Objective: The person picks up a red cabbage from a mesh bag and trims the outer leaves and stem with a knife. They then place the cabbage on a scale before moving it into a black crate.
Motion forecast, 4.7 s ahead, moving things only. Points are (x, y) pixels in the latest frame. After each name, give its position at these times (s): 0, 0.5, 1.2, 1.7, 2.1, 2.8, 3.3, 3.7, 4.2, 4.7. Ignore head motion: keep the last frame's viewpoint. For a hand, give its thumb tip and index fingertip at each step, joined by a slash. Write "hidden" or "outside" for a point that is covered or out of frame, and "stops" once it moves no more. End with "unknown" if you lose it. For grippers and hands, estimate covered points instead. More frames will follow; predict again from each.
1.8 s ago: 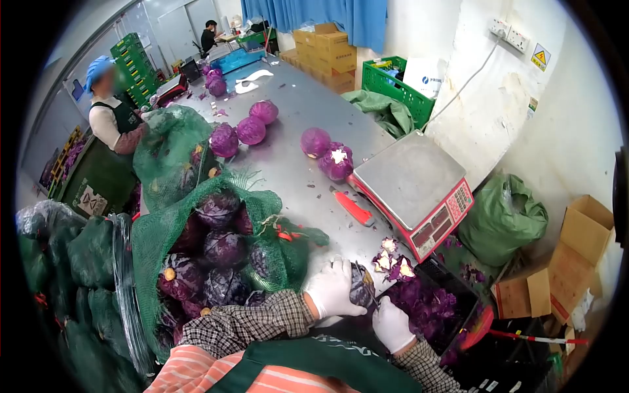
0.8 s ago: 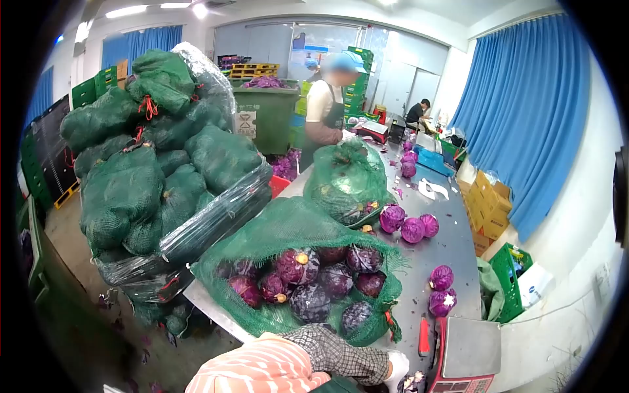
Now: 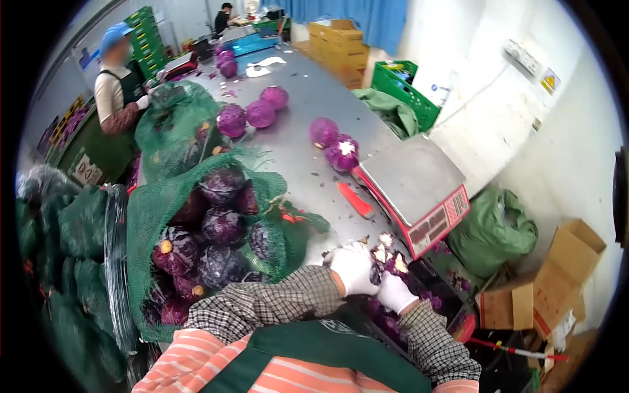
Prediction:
large red cabbage: (366, 269) (348, 282) (362, 281) (366, 287) (373, 284) (350, 269) (341, 265) (341, 258) (353, 274) (358, 276)
curved knife with wooden handle: hidden (365, 275) (413, 275) (378, 277) (383, 261) (402, 264) (409, 297) (448, 324) (377, 273) (373, 284)
left hand: (376, 284)/(359, 254) (345, 304)/(347, 255) (353, 299)/(372, 249) (365, 302)/(372, 257) (375, 298)/(377, 256) (340, 291)/(337, 243) (326, 285)/(327, 240) (328, 270)/(330, 236) (334, 279)/(354, 242) (353, 294)/(350, 244)
right hand: (376, 288)/(383, 280) (368, 290)/(370, 284) (398, 280)/(398, 279) (373, 292)/(390, 276) (385, 281)/(390, 270) (392, 279)/(395, 277) (391, 300)/(390, 302) (430, 323)/(438, 320) (361, 292)/(372, 275) (367, 294)/(370, 285)

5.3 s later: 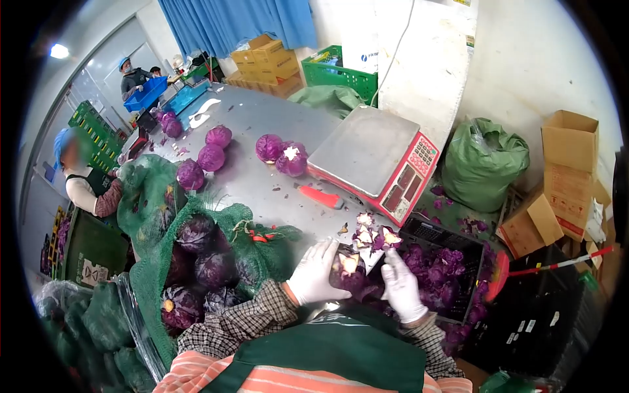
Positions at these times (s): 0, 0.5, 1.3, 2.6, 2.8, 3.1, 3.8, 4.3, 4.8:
large red cabbage: (348, 273) (351, 277) (336, 263) (358, 266) (361, 262) (365, 260) (331, 266) (342, 274) (343, 279)
curved knife with wooden handle: (385, 252) (358, 257) (452, 262) (359, 248) (365, 242) (378, 245) (405, 250) (413, 237) (360, 268)
left hand: (345, 294)/(332, 239) (349, 298)/(341, 246) (321, 290)/(321, 246) (364, 287)/(345, 235) (369, 281)/(351, 231) (369, 287)/(351, 236) (334, 271)/(309, 246) (338, 296)/(332, 240) (347, 299)/(326, 244)
right hand: (390, 267)/(396, 251) (362, 274)/(367, 260) (443, 276)/(458, 266) (368, 269)/(382, 250) (371, 256)/(382, 247) (383, 240)/(386, 244) (404, 267)/(398, 274) (407, 266)/(418, 251) (362, 284)/(369, 264)

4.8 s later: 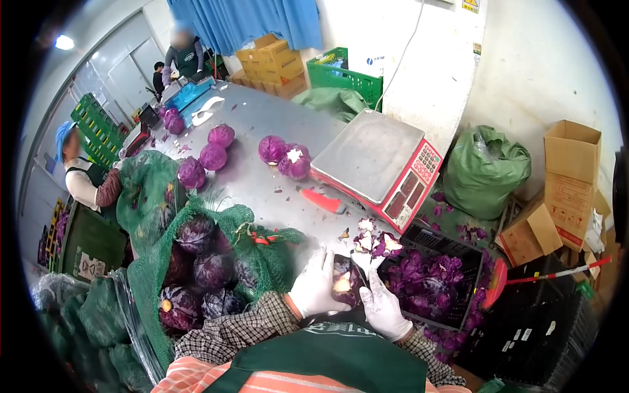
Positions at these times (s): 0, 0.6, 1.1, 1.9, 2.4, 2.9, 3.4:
curved knife with wooden handle: (361, 274) (348, 264) (367, 243) (372, 270) (348, 262) (369, 260) (401, 253)
left hand: (347, 305)/(328, 249) (354, 298)/(338, 258) (351, 305)/(333, 261) (352, 303)/(331, 251) (353, 299)/(329, 253) (351, 306)/(327, 258) (337, 301)/(320, 256)
right hand: (362, 291)/(370, 270) (358, 286)/(368, 263) (372, 253)/(374, 256) (375, 286)/(385, 268) (357, 283)/(366, 267) (368, 271)/(373, 262) (373, 270)/(377, 269)

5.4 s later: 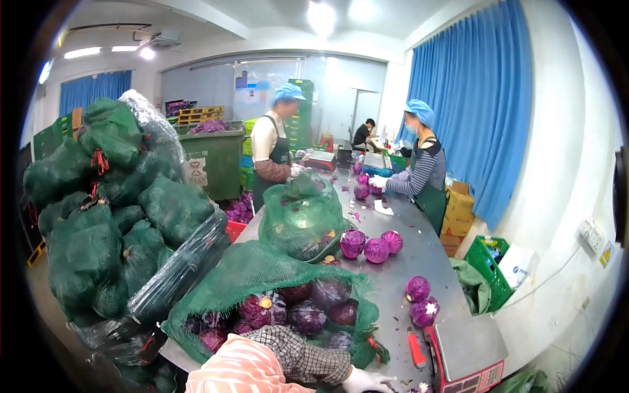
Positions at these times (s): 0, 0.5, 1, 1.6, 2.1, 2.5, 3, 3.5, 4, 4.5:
large red cabbage: hidden outside (396, 382) (386, 382) (392, 392) (387, 383) (407, 392) outside outside (405, 374)

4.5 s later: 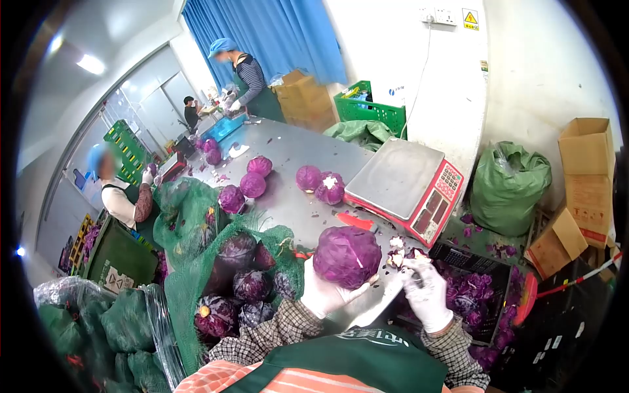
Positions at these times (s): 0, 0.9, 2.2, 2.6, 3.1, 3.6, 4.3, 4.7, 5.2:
large red cabbage: (347, 256) (337, 267) (284, 255) (281, 217) (247, 179) (248, 193) (250, 209) stops
curved knife with wooden handle: (409, 270) hidden (406, 236) (375, 263) (372, 276) (345, 265) (298, 245) (234, 277) (233, 303)
left hand: (327, 250)/(357, 244) (306, 264)/(334, 256) (268, 257)/(289, 235) (278, 241)/(241, 204) (242, 173)/(236, 176) unknown
right hand: (403, 276)/(409, 260) (434, 233)/(435, 226) (405, 256)/(406, 248) (371, 285)/(376, 269) (370, 304)/(368, 301) unknown

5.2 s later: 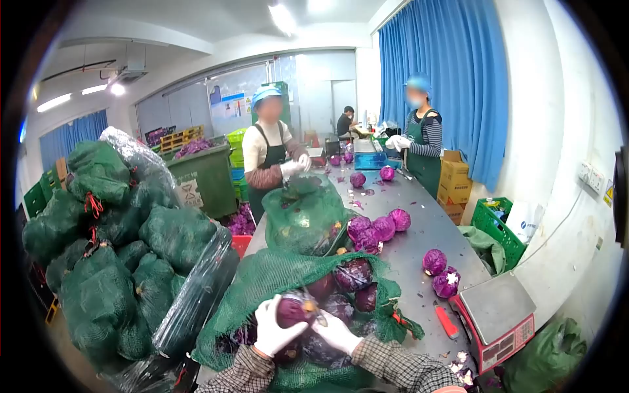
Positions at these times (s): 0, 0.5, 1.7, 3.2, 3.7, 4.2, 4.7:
curved knife with wooden handle: (320, 318) (453, 357) (436, 377) (461, 376) (460, 373) (467, 381) (483, 383)
small dark red cabbage: (296, 310) (430, 357) (436, 372) (444, 377) (445, 378) (432, 372) (440, 372)
left hand: (305, 328)/(277, 300) (424, 375)/(428, 339) (429, 388)/(439, 349) (433, 392)/(454, 353) outside/(447, 357) (417, 386)/(439, 346) (431, 387)/(439, 349)
right hand: (313, 323)/(312, 316) (428, 377)/(427, 376) outside (449, 388)/(458, 380) (451, 386)/(454, 381) outside/(456, 388) outside/(480, 391)

